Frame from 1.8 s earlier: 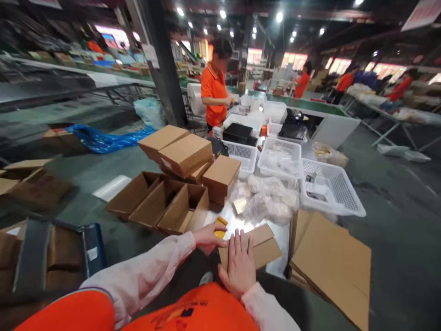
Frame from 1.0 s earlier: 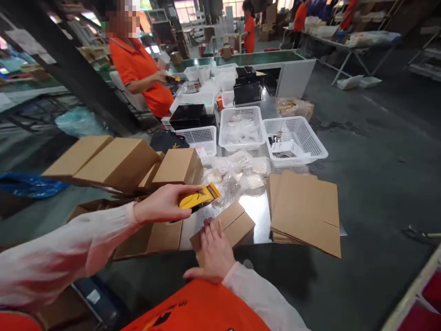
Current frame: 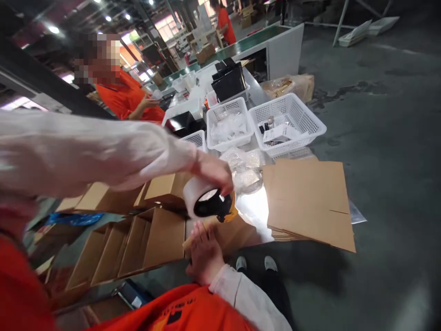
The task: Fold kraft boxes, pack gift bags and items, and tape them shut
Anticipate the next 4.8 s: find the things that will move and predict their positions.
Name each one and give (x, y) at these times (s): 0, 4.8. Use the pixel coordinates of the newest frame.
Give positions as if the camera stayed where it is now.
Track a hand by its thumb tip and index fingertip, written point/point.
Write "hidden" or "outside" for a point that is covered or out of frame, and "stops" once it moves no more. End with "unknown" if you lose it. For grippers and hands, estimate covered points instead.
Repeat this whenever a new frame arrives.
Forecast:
right hand: (185, 261)/(191, 232) (163, 155)/(150, 157)

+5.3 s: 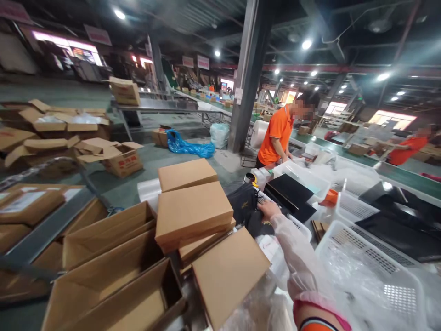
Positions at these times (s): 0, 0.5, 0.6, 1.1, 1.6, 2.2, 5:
bunch of black gift bags: (260, 222) (287, 321) outside outside outside outside outside

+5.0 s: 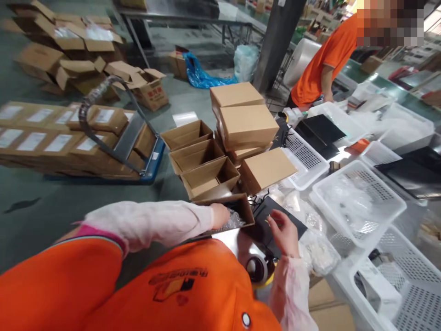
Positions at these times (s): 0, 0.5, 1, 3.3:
black gift bag with gold logo: (274, 226) (282, 233) (296, 248) (216, 181)
bubble-wrapped item: (233, 220) (224, 225) stops
left hand: (219, 220)/(222, 220) (227, 213)/(225, 215) (259, 219)/(267, 206) (212, 183)/(214, 174)
right hand: (269, 217)/(271, 211) (294, 232)/(300, 233) (319, 242)/(324, 250) (286, 187)/(289, 195)

